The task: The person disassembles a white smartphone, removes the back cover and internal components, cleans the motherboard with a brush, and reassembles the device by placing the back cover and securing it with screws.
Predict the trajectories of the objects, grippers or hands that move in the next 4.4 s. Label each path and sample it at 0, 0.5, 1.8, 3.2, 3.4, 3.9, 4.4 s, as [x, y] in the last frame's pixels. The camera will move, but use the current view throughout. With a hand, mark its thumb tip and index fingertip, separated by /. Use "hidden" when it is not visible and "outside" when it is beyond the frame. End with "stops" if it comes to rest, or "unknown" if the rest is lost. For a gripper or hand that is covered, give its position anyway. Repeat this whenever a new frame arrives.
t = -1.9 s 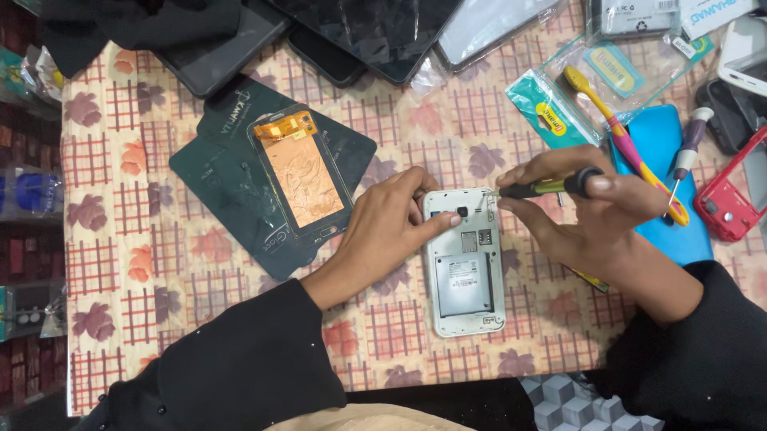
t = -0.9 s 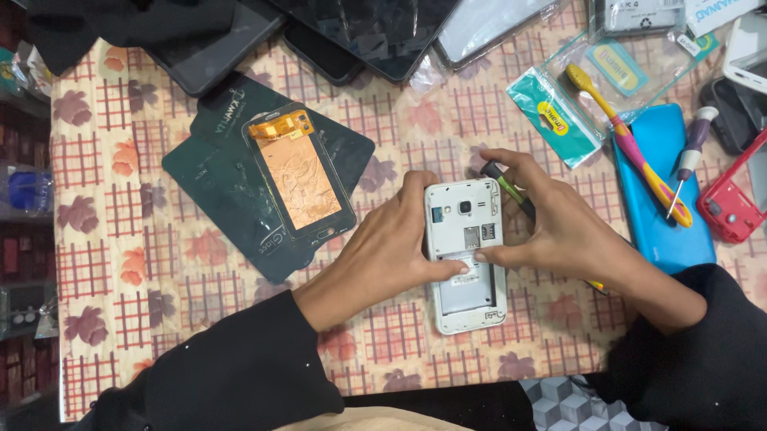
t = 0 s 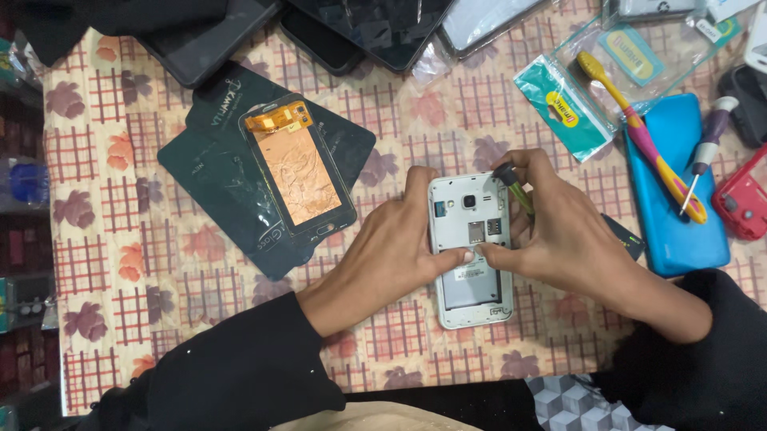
green and black screwdriver: [521, 199] [521, 193] [542, 232] [530, 238] [528, 239] [528, 239] [530, 231]
white phone back housing: [471, 251] [471, 248] [366, 269] [410, 289] [406, 288] [324, 298] [389, 278]
left hand: [461, 251]/[439, 192] [458, 243]/[436, 180] [375, 283]/[389, 250] [366, 312]/[380, 286] [354, 313]/[379, 258] [362, 308]/[365, 286] [335, 286]/[370, 269]
right hand: [491, 254]/[511, 168] [490, 249]/[513, 156] [502, 238]/[488, 189] [489, 250]/[482, 211] [489, 252]/[482, 212] [491, 253]/[482, 212] [518, 221]/[508, 169]

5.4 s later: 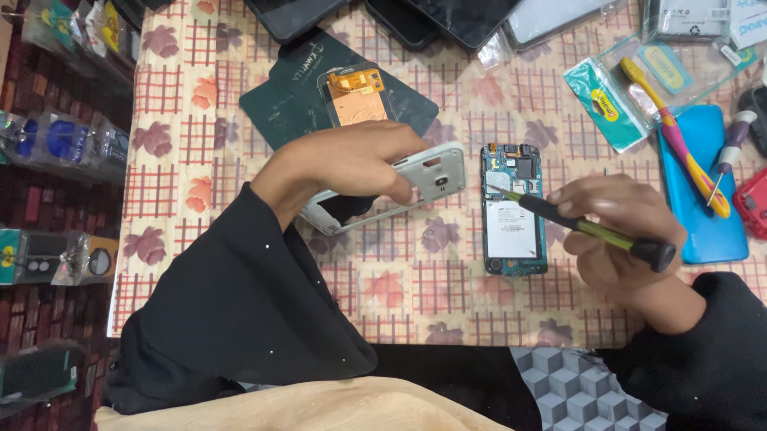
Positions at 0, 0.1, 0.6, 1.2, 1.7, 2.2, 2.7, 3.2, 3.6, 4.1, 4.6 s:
green and black screwdriver: [590, 227] [595, 233] [550, 258] [547, 261] [567, 186] [563, 204] [565, 234] [542, 257] [650, 205] [599, 172] [642, 139]
white phone back housing: [386, 192] [387, 192] [384, 194] [389, 196] [391, 199] [395, 203] [398, 199] [397, 167] [390, 168] [523, 189] [571, 155]
left hand: [403, 201]/[425, 172] [402, 199]/[427, 171] [399, 200]/[420, 179] [406, 205]/[425, 169] [404, 209]/[427, 175] [407, 218]/[429, 187] [401, 219]/[419, 194] [398, 175]/[395, 161] [420, 145]/[413, 132] [518, 173]/[506, 135] [436, 154]/[433, 124]
right hand: [566, 237]/[597, 199] [566, 235]/[637, 205] [581, 275]/[530, 251] [574, 291]/[528, 250] [578, 202]/[621, 183] [570, 199]/[641, 178] [565, 244]/[606, 221] [528, 262]/[523, 245] [632, 202]/[646, 180] [550, 196]/[568, 135] [602, 142]/[618, 88]

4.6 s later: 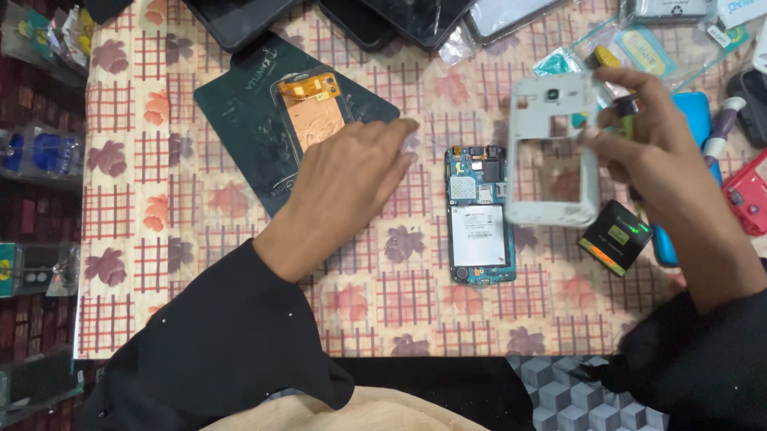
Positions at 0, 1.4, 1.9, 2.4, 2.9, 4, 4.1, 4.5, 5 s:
green and black screwdriver: [628, 129] hidden [525, 278] [537, 281] [538, 283] [531, 296] [551, 281] [561, 151] [593, 161]
white phone back housing: [554, 150] [593, 111] stops
blue motherboard: [477, 177] [477, 177] [477, 177] [477, 177] [478, 172] [558, 149] [557, 150] [558, 164] [558, 164]
L-shaped teal circuit board: [497, 275] [476, 267] hidden hidden hidden [527, 307] [542, 286] hidden hidden
left hand: [409, 157]/[405, 126] [457, 211]/[461, 161] [455, 212]/[459, 161] [459, 208]/[459, 129] [459, 210]/[461, 145] [524, 181]/[540, 124] [534, 187]/[541, 117] [450, 216]/[442, 161] [455, 266]/[463, 175]
right hand: [585, 135]/[602, 75] [484, 275]/[487, 243] [496, 275]/[491, 267] [499, 289]/[481, 260] [498, 289]/[483, 258] [522, 324]/[494, 277] [533, 303]/[508, 263] [538, 182]/[539, 138] [573, 190]/[584, 145]

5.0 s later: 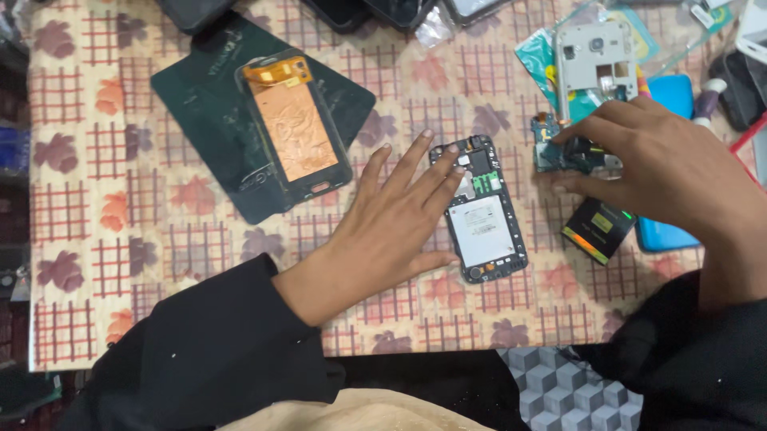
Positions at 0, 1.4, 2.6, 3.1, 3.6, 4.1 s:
green and black screwdriver: [587, 152] [598, 125] stops
smartphone body: [478, 210] [473, 213] [446, 227] [455, 224] [454, 215] [459, 208]
yellow and pink toothbrush: [645, 87] [689, 58] [581, 200] [590, 214] [559, 228] [561, 223]
left hand: [449, 265]/[456, 170] [449, 236]/[440, 166] [423, 251]/[428, 153] [430, 250]/[437, 157] [449, 214]/[446, 139] [488, 420]/[486, 412]
right hand: [567, 183]/[578, 136] [692, 77]/[697, 55] [597, 207]/[575, 188] [602, 207]/[581, 192] [574, 220]/[558, 201] [568, 215]/[556, 196]

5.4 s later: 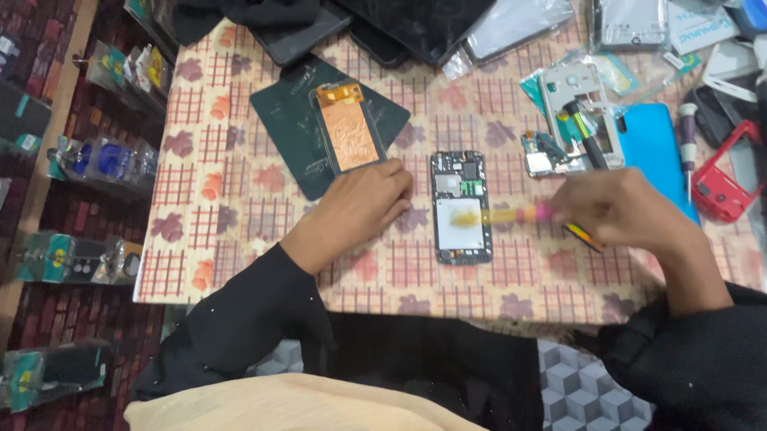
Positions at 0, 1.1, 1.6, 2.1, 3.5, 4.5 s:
blue motherboard: [552, 156] [552, 156] [552, 156] [552, 156] [552, 156] [460, 188]
yellow and pink toothbrush: [539, 213] [543, 230] [563, 239] [591, 222] [643, 140] [643, 140]
left hand: [406, 203]/[399, 195] [410, 207]/[418, 182] [455, 243]/[454, 181] [452, 245]/[454, 181] [433, 186]/[437, 146] [433, 173]/[435, 143]
right hand: [560, 219]/[547, 208] [574, 228]/[556, 218] [578, 235]/[564, 224] [629, 209]/[614, 197] [551, 222]/[551, 215] [483, 207]/[481, 185]

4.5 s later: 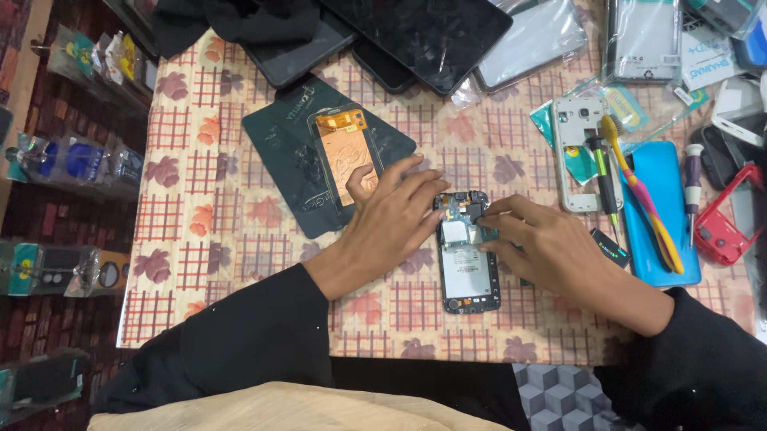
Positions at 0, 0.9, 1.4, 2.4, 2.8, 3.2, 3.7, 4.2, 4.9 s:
smartphone body: [467, 251] [470, 248] [467, 245] [468, 244] [467, 238] stops
L-shaped teal circuit board: hidden hidden hidden [518, 266] [496, 270] [507, 302] [509, 300] [494, 289] [485, 291]
left hand: [439, 216]/[442, 185] [442, 222]/[443, 192] [451, 234]/[452, 199] [446, 242]/[459, 224] [456, 246]/[459, 230] [449, 238]/[455, 228] [446, 233]/[457, 226] [446, 233]/[456, 227] [450, 242]/[459, 227]
right hand: [488, 250]/[487, 227] [484, 246]/[472, 221] [488, 262]/[472, 223] [556, 286]/[554, 274] [531, 276]/[529, 236] [530, 294]/[523, 282] [518, 287]/[522, 281] [517, 281]/[511, 272] [516, 290]/[506, 282]

